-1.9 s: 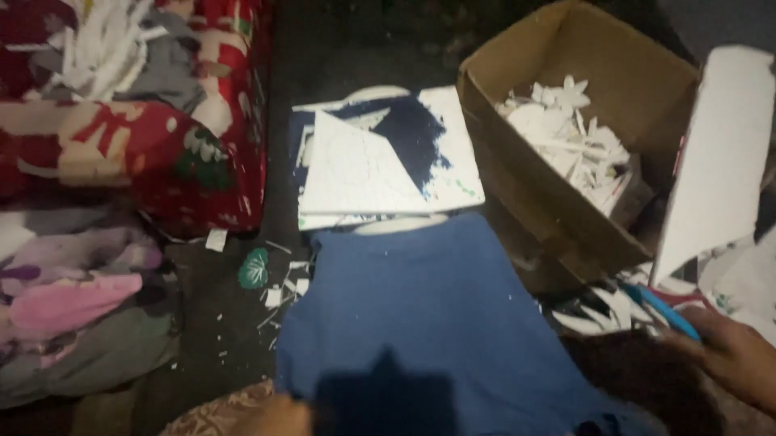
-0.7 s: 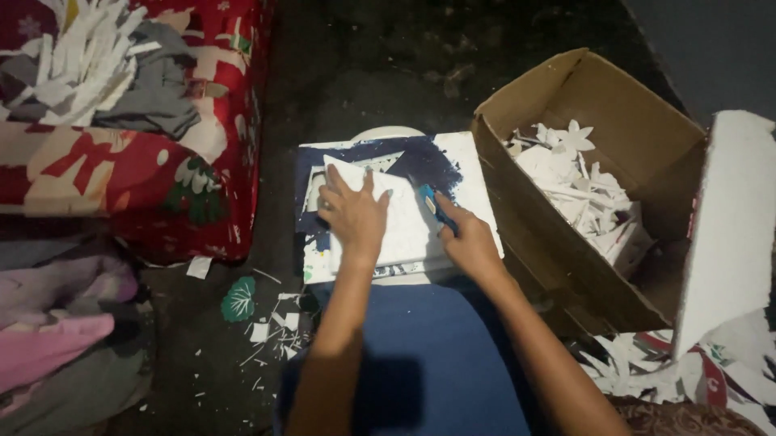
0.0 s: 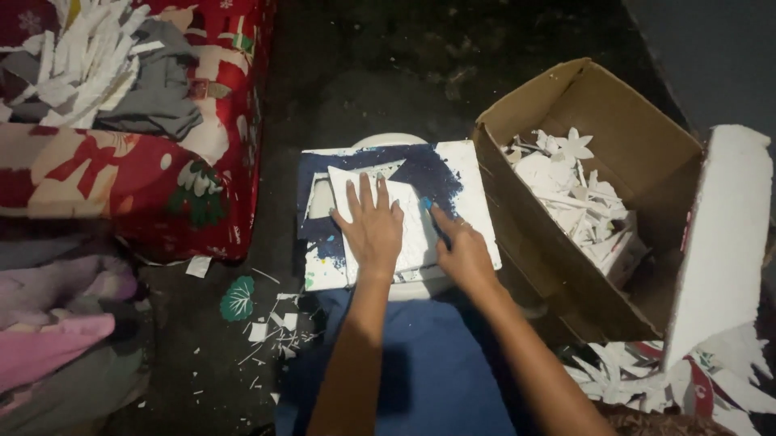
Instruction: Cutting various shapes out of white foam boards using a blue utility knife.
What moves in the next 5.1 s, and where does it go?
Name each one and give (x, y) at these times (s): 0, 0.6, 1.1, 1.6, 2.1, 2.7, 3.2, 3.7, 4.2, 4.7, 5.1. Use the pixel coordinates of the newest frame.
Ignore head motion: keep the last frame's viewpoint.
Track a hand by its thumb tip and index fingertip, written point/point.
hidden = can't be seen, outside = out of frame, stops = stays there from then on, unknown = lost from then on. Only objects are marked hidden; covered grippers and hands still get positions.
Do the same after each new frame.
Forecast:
blue utility knife: (432, 216) (428, 213) (432, 222) (439, 235) (439, 238) (448, 259) (452, 267) (454, 276) (459, 286) (447, 209) (458, 207)
large white foam piece: (388, 228) (387, 227) (391, 227) (391, 225) (389, 223) (390, 220) (389, 218) (388, 219) (386, 219) (390, 216) (407, 236)
left hand: (393, 203)/(381, 182) (400, 207)/(385, 181) (399, 203)/(385, 181) (398, 203)/(387, 182) (397, 200)/(385, 180) (396, 198)/(384, 178) (394, 198)/(382, 177) (393, 197)/(381, 176) (391, 203)/(377, 176) (377, 212)/(339, 184) (384, 209)/(346, 187)
right hand: (442, 245)/(435, 211) (433, 246)/(429, 216) (442, 252)/(432, 220) (452, 272)/(440, 238) (456, 272)/(442, 241) (469, 298)/(453, 263) (473, 309)/(457, 277) (477, 323)/(461, 285) (487, 330)/(467, 290) (453, 243)/(457, 224) (436, 238)/(449, 223)

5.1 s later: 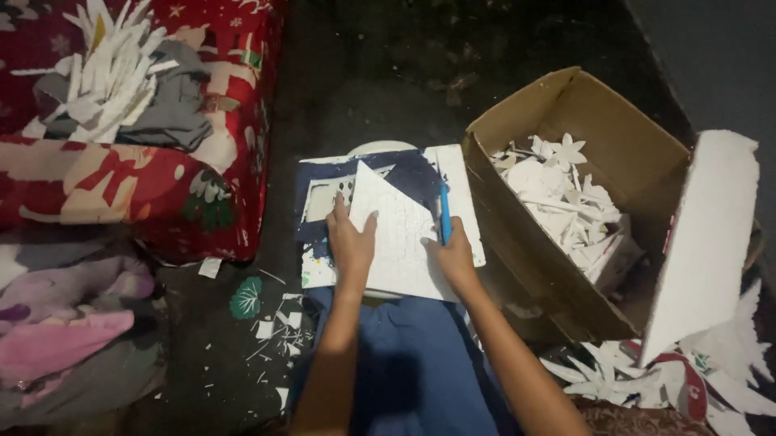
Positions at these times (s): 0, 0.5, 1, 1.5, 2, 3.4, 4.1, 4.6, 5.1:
blue utility knife: (445, 213) (462, 201) (465, 203) (475, 196) (501, 248) (471, 246) (442, 215) (437, 214) (440, 221)
large white foam piece: (393, 240) (396, 236) (402, 235) (370, 245) (346, 239) stops
small triangular white foam piece: hidden hidden hidden (442, 251) (450, 246) (436, 231) (430, 230) stops
left hand: (375, 216)/(341, 195) (366, 201)/(357, 196) (379, 193)/(363, 190) (356, 215)/(336, 199) (439, 233)/(426, 209) (429, 217)/(414, 191) (418, 226)/(415, 206) stops
right hand: (425, 242)/(437, 228) (435, 229)/(448, 215) (436, 229)/(446, 219) (443, 221)/(455, 209) (493, 271)/(492, 274) (476, 270)/(477, 238) (448, 233)/(443, 208) (443, 233)/(438, 208) (449, 240)/(443, 215)

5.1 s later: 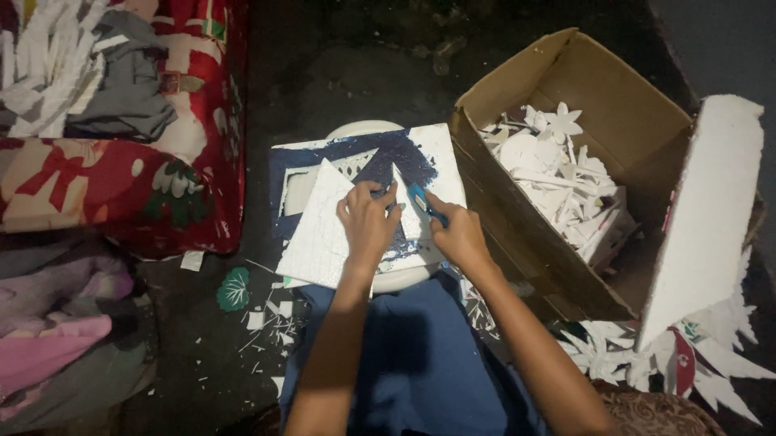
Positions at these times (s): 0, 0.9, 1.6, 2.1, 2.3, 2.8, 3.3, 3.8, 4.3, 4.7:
blue utility knife: (424, 203) (431, 216) (436, 226) (436, 233) (435, 232) (439, 246) (446, 262) (440, 267) (538, 283) (533, 284)
small triangular white foam piece: (409, 211) (410, 209) (411, 209) (410, 211) (410, 212) (409, 212) (411, 212) (412, 212) (422, 216) (443, 187)
left hand: (398, 207)/(396, 189) (397, 207)/(395, 188) (399, 208)/(396, 188) (395, 207)/(402, 188) (396, 207)/(404, 187) (394, 207)/(403, 192) (396, 208)/(403, 189) (395, 208)/(402, 189) (400, 211)/(425, 189) (435, 202)/(432, 163)
right hand: (434, 224)/(427, 197) (442, 238)/(435, 213) (447, 251)/(440, 224) (448, 256)/(442, 229) (447, 256)/(440, 227) (450, 267)/(444, 237) (456, 288)/(452, 255) (447, 291)/(443, 259) (542, 313)/(548, 274) (533, 315)/(542, 275)

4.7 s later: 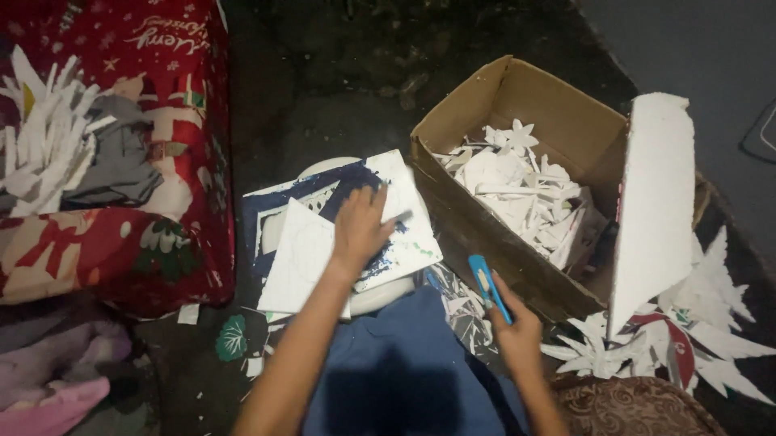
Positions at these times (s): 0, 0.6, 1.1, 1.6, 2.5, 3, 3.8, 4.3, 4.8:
blue utility knife: (489, 286) (422, 251) (405, 241) (405, 239) (406, 244) (408, 252) (406, 254) (412, 265) (409, 264)
small triangular white foam piece: (395, 206) (392, 233) (385, 233) (386, 231) stops
left hand: (390, 220)/(382, 185) (377, 227)/(372, 205) (375, 226)/(371, 206) (375, 225)/(372, 206) (374, 225)/(375, 206) (372, 224)/(374, 207) (379, 227)/(381, 208) stops
right hand: (492, 315)/(496, 276) (432, 274)/(428, 240) (418, 263)/(411, 234) (417, 259)/(412, 238) (421, 265)/(412, 238) (422, 272)/(414, 245) (419, 275)/(411, 248) (426, 286)/(418, 257) (424, 285)/(416, 256)

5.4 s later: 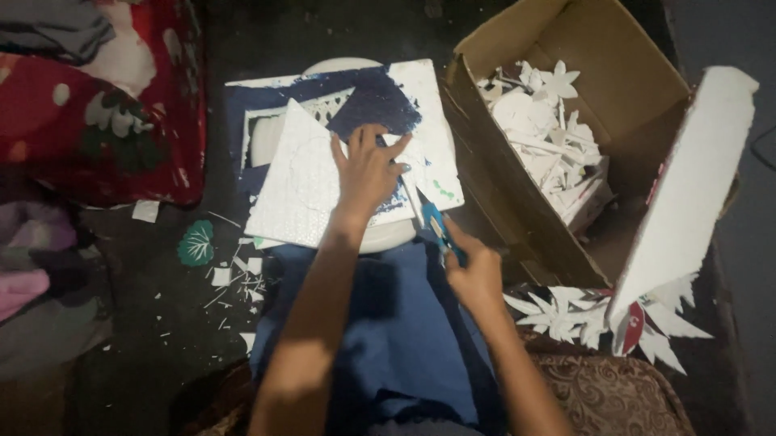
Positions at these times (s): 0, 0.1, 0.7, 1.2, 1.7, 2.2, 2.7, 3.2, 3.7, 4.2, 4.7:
blue utility knife: (436, 228) (437, 228) (441, 250) (432, 255) (432, 251) (436, 230) (437, 222) (450, 214) (427, 188) (446, 176) (434, 197)
left hand: (403, 164)/(407, 141) (403, 163)/(407, 141) (401, 161)/(407, 137) (400, 162)/(406, 139) (396, 161)/(405, 138) (396, 163)/(404, 136) (396, 163)/(398, 133) (395, 164)/(395, 131) (394, 166)/(380, 117) (393, 165)/(381, 118) (391, 143)/(390, 132)
right hand: (451, 258)/(446, 224) (449, 258)/(444, 224) (455, 283)/(449, 243) (440, 291)/(440, 252) (438, 284)/(438, 247) (443, 258)/(441, 222) (446, 250)/(444, 216) (457, 245)/(455, 211) (436, 221)/(436, 184) (451, 208)/(453, 170) (430, 223)/(442, 187)

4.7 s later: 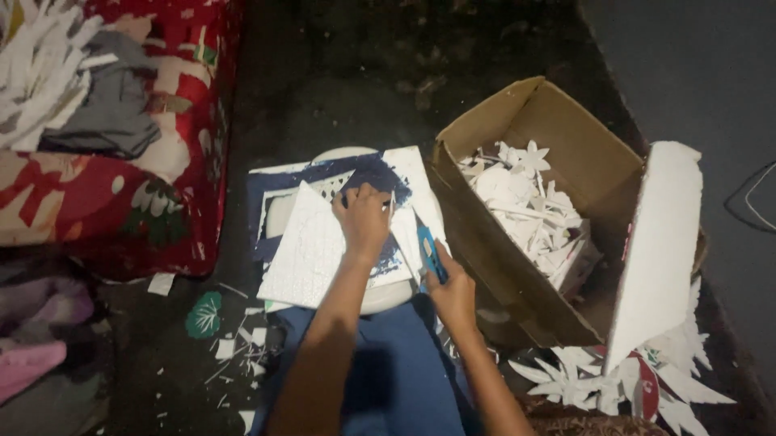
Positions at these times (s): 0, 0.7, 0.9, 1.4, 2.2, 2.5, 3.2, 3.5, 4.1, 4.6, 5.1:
blue utility knife: (429, 252) (468, 265) (486, 295) (514, 333) (437, 226) (467, 261) (441, 275) (445, 266) (439, 265) stops
small triangular white foam piece: (404, 233) (409, 230) (413, 230) (412, 244) (359, 223) (388, 225) (404, 223) (402, 221) (404, 225) stops
left hand: (390, 207)/(389, 199) (396, 205)/(399, 198) (411, 234)/(411, 206) (403, 236)/(402, 212) (352, 245)/(339, 233) (386, 244)/(371, 233) (406, 252)/(400, 221) (420, 245)/(402, 221) (417, 244)/(405, 226) (413, 248)/(418, 222) (416, 243)/(418, 219)
right hand: (427, 276)/(436, 243) (465, 289)/(477, 258) (480, 318)/(494, 286) (508, 360)/(521, 325) (443, 249)/(447, 226) (468, 286)/(476, 255) (448, 305)/(449, 269) (452, 298)/(455, 261) (443, 296)/(449, 260) (442, 291)/(445, 257) (437, 294)/(440, 262)

